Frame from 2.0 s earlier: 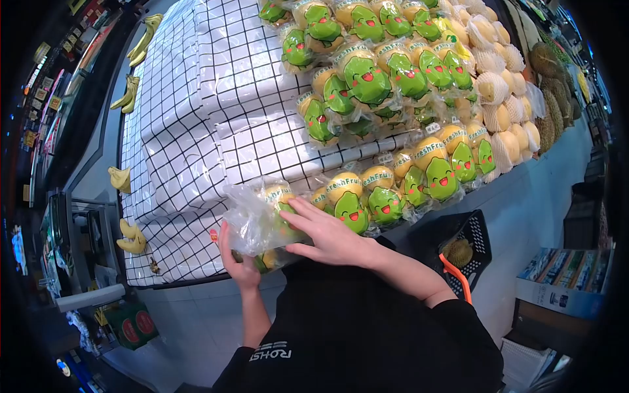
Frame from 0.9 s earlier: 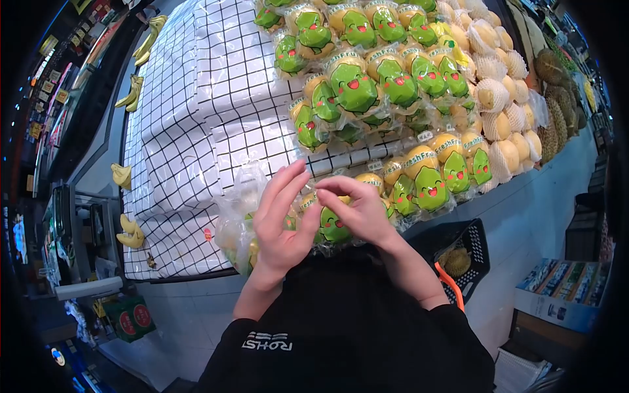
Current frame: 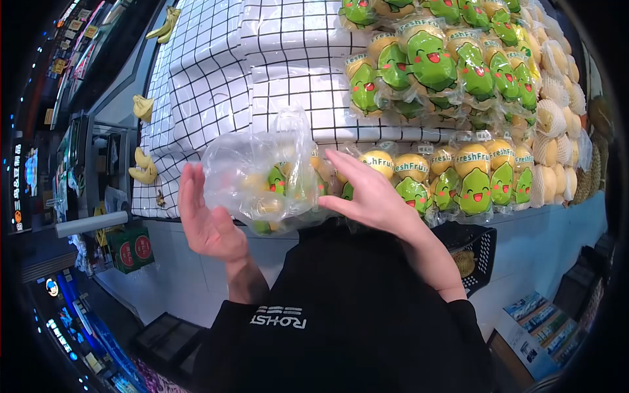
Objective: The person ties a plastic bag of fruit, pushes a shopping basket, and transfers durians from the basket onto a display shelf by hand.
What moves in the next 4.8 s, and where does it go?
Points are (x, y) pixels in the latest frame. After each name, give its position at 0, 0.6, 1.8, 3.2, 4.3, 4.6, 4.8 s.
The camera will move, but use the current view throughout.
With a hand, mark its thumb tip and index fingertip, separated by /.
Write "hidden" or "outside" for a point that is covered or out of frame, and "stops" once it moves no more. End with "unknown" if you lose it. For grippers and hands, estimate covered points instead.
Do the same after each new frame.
clear plastic bag of fruit: (263, 179) (264, 181) (226, 183) (254, 177) stops
left hand: (217, 208)/(187, 174) (254, 191)/(250, 179) (189, 201)/(198, 200) (220, 175)/(233, 172) (237, 204)/(232, 187) (234, 208)/(229, 188) (232, 214)/(225, 191)
right hand: (324, 205)/(332, 151) (291, 187)/(280, 176) (226, 189)/(229, 178) (276, 190)/(278, 150) (272, 210)/(271, 183) (272, 219)/(275, 188) (273, 223)/(276, 193)

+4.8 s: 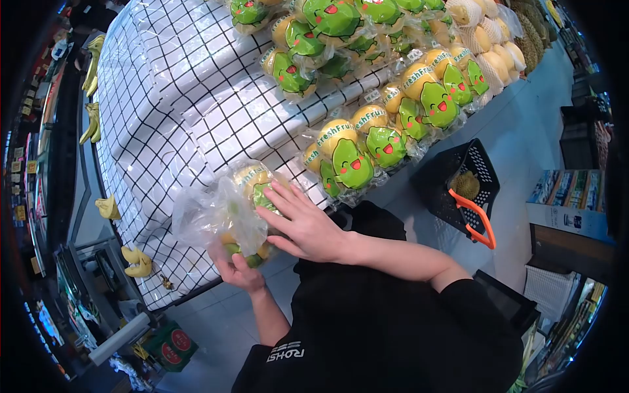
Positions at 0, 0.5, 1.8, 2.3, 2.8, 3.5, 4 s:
yellow-green durian: hidden hidden (480, 189) (480, 189) (484, 185) (485, 181) (491, 174)
left hand: (233, 254)/(215, 237) (240, 235)/(228, 227) (402, 234)/(398, 216) (473, 229)/(470, 213) (489, 226)/(491, 216) (485, 222)/(484, 218) (496, 210)/(495, 206)
right hand: (273, 239)/(260, 208) (288, 245)/(274, 214) (475, 215)/(476, 205) (493, 221)/(490, 224) (492, 221)/(489, 224) (504, 220)/(498, 226) (510, 209)/(506, 213)

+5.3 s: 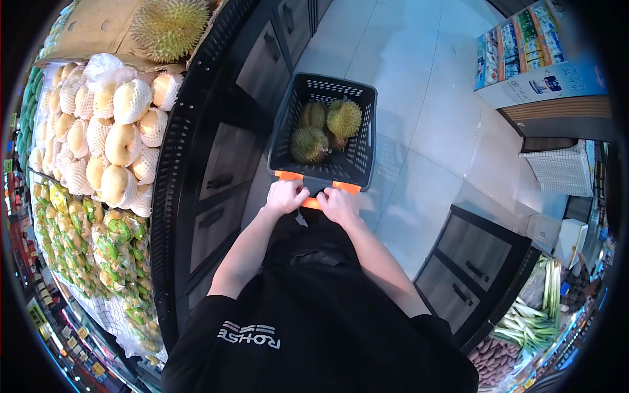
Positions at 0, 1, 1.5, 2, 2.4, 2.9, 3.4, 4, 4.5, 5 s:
black shopping basket with orange handle: (324, 132) (323, 109) (315, 91) (313, 74) (319, 59) (338, 35) (353, 22) (350, 12) (340, 0) outside
yellow-green durian: (344, 119) (345, 105) (342, 96) (343, 86) (345, 75) (352, 61) (356, 55) (357, 48) (358, 38) (360, 34)
left hand: (306, 191)/(298, 193) (310, 164)/(302, 168) (312, 149)/(306, 153) (315, 131)/(310, 136) (318, 115)/(313, 121) (323, 92)/(316, 96) (323, 78)/(316, 82) (321, 60)/(314, 64) (327, 41)/(319, 46) (329, 31)/(322, 35)
right hand: (321, 194)/(328, 199) (326, 168)/(333, 174) (329, 147)/(336, 157) (334, 131)/(341, 138) (338, 116)/(344, 124) (340, 92)/(346, 100) (338, 77)/(344, 86) (337, 63)/(342, 72) (340, 47)/(345, 55) (342, 39)/(346, 48)

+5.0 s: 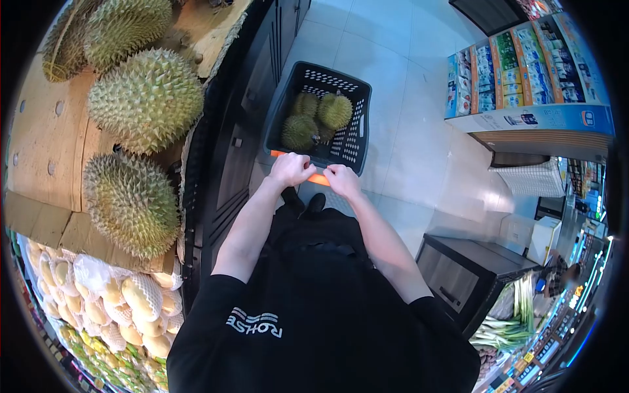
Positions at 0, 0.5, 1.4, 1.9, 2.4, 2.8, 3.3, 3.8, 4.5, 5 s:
black shopping basket with orange handle: (319, 120) (318, 120) (354, 116) (354, 115) (344, 128) (336, 136) (326, 143) (324, 143) (316, 144) (316, 144)
yellow-green durian: (335, 111) (337, 113) (338, 116) (337, 116) (339, 125) (340, 133) stops
left hand: (312, 167)/(303, 168) (308, 168)/(300, 169) (291, 156)/(273, 148) (303, 164)/(307, 170) (289, 167)/(290, 174) (280, 165)/(280, 173) (262, 172)/(280, 169) (263, 171)/(280, 169) (257, 261)/(274, 205) (259, 282)/(269, 228)
right hand: (326, 172)/(330, 176) (323, 175)/(325, 180) (383, 151)/(380, 156) (405, 165)/(403, 168) (403, 174)/(400, 177) (407, 188)/(403, 189) (401, 181)/(398, 183) (400, 181)/(397, 183) (395, 174)/(393, 176) (389, 171)/(388, 174)

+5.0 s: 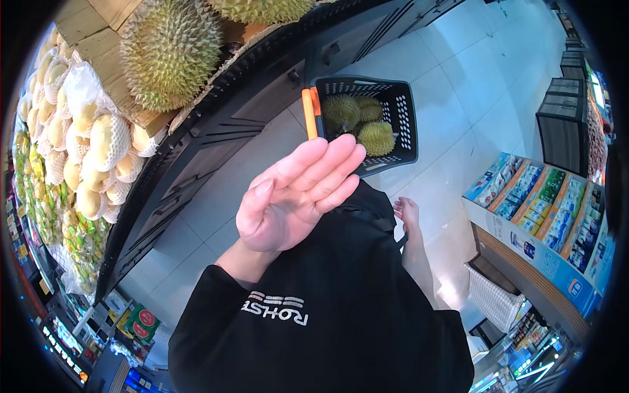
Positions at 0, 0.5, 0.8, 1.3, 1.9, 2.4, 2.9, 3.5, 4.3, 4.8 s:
black shopping basket with orange handle: (364, 124) (364, 124) (364, 124) (364, 124) (378, 126) (388, 121) (384, 114) (352, 129) stops
left hand: (257, 185)/(321, 133) (247, 167)/(311, 121) (243, 165)/(306, 120) (284, 119)/(291, 134) (327, 120)/(307, 103) (314, 118)/(297, 109) (322, 114)/(310, 106) (368, 130)/(358, 136) (357, 129)/(357, 137) (354, 131)/(357, 139)
right hand: (401, 197)/(398, 198) (400, 199)/(396, 199) (399, 199)/(395, 198) (402, 201)/(399, 201) (406, 218)/(403, 218) (421, 174)/(417, 175) (400, 142)/(401, 146) (392, 135)/(394, 145) stops

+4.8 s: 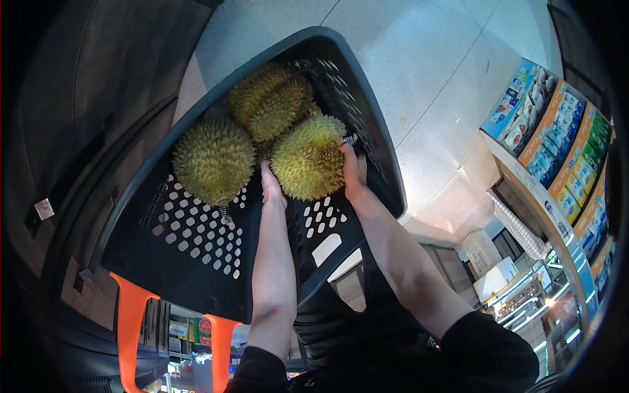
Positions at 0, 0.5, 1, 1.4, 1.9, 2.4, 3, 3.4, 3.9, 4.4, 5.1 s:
yellow-green durian: (310, 158) (311, 166) (298, 217) (284, 363) hidden hidden hidden hidden outside outside outside
left hand: (265, 160)/(279, 160) (265, 168)/(282, 167) (249, 233)/(268, 219) (208, 376)/(224, 357) unknown
right hand: (343, 145)/(347, 146) (346, 155)/(356, 158) (337, 209)/(348, 197) outside/(387, 364) unknown

